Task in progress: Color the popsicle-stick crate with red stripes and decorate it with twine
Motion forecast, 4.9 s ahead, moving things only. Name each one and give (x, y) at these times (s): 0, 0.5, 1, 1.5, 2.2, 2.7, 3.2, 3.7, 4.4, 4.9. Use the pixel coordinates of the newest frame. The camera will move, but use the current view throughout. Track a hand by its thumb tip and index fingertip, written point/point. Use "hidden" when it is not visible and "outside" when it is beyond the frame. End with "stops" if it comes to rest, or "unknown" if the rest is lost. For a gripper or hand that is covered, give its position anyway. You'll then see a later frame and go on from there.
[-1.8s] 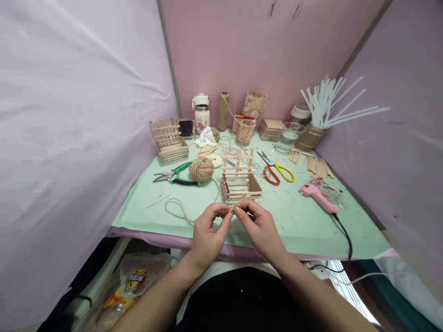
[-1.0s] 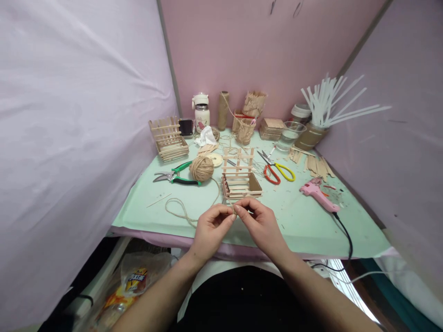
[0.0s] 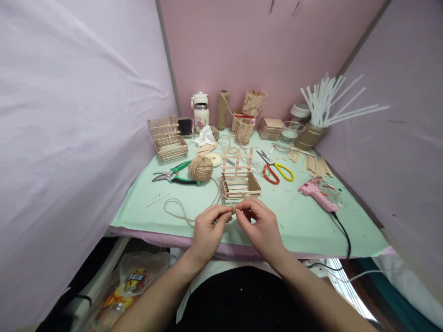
jute twine strand: (234, 210) (233, 210) (232, 214) (234, 214) (236, 211) (235, 212) (232, 216) (234, 223) (234, 216) (234, 217)
right hand: (238, 209)/(235, 212) (242, 205)/(236, 201) (237, 213)/(234, 216) (240, 211)/(235, 209) (240, 205)/(241, 209) (239, 208)/(238, 210) (235, 217)/(234, 216) (240, 223)/(242, 225) (239, 220)/(235, 220) (239, 217)/(239, 220)

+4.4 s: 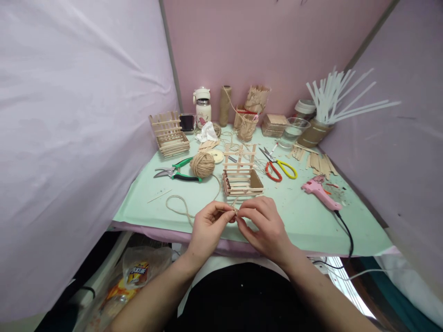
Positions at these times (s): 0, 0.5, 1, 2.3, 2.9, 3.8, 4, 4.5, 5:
left hand: (235, 211)/(233, 211) (234, 209)/(232, 211) (235, 212)/(235, 210) (234, 211)/(235, 213) (234, 210)/(233, 213) (234, 205)/(234, 211) (236, 207)/(235, 211) (240, 216)/(238, 218) (243, 217)/(242, 221)
right hand: (241, 217)/(236, 216) (241, 214)/(241, 217) (241, 212)/(239, 215) (239, 207)/(239, 214) (246, 206)/(244, 209) (241, 214)/(239, 215) (240, 212)/(241, 213) (243, 206)/(244, 211) (252, 200)/(252, 206)

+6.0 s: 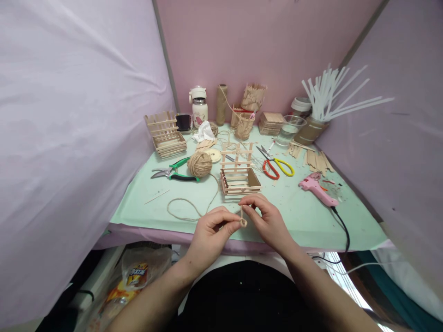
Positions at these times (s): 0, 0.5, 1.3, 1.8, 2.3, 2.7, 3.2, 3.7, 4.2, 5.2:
jute twine strand: (242, 219) (239, 211) (241, 209) (241, 209) (240, 209) (240, 208) (239, 207) (245, 211) (247, 216) (238, 209)
left hand: (241, 221)/(244, 223) (238, 216)/(240, 218) (239, 213)/(243, 209) (243, 212)/(244, 216) (239, 209)/(239, 211) (239, 211)/(239, 211) (238, 209)/(238, 210) (245, 213)/(242, 211) (245, 217)/(245, 217) (238, 209)/(237, 209)
right hand: (245, 205)/(240, 205) (246, 214)/(242, 215) (248, 205)/(248, 210) (244, 206)/(246, 212) (243, 203)/(244, 213) (243, 204)/(244, 206) (242, 208)/(240, 209) (246, 201)/(241, 205) (250, 199)/(249, 206) (251, 213)/(242, 208)

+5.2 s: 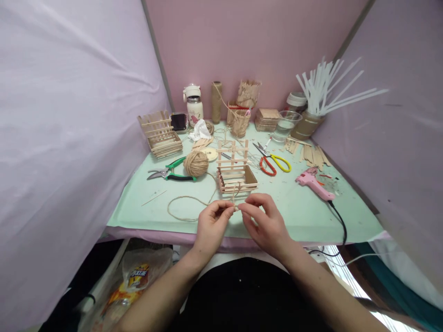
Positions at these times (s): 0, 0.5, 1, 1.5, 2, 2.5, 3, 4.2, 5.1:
jute twine strand: (235, 207) (237, 207) (238, 206) (236, 205) (235, 204) (236, 204) (240, 202) (224, 157) (206, 151)
popsicle-stick crate with tall lattice back: (235, 174) (235, 174) (235, 174) (235, 174) (235, 174) (235, 174) (235, 174) (235, 174) (233, 153)
right hand: (247, 210)/(239, 206) (242, 204)/(240, 207) (239, 204)/(246, 201) (240, 204)/(244, 197) (240, 205)/(242, 200) (239, 203)/(247, 197) (244, 202)/(246, 200) (233, 160)/(232, 152) (239, 165)/(236, 164)

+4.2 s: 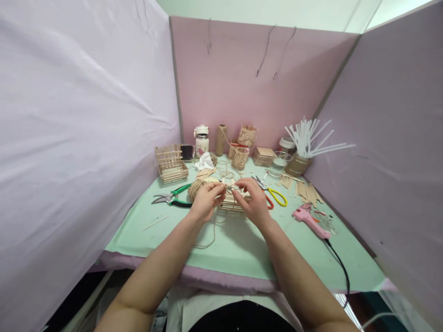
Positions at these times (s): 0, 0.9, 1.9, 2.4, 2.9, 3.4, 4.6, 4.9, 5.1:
jute twine strand: (228, 188) (212, 182) (195, 197) (232, 196) (237, 185) (240, 186) stops
popsicle-stick crate with tall lattice back: (233, 198) (235, 184) (236, 182) (240, 180) stops
right hand: (235, 191)/(235, 185) (240, 196)/(237, 195) (244, 192)/(238, 186) (243, 188)/(244, 184) (240, 186)/(241, 186) (245, 183)/(244, 187) stops

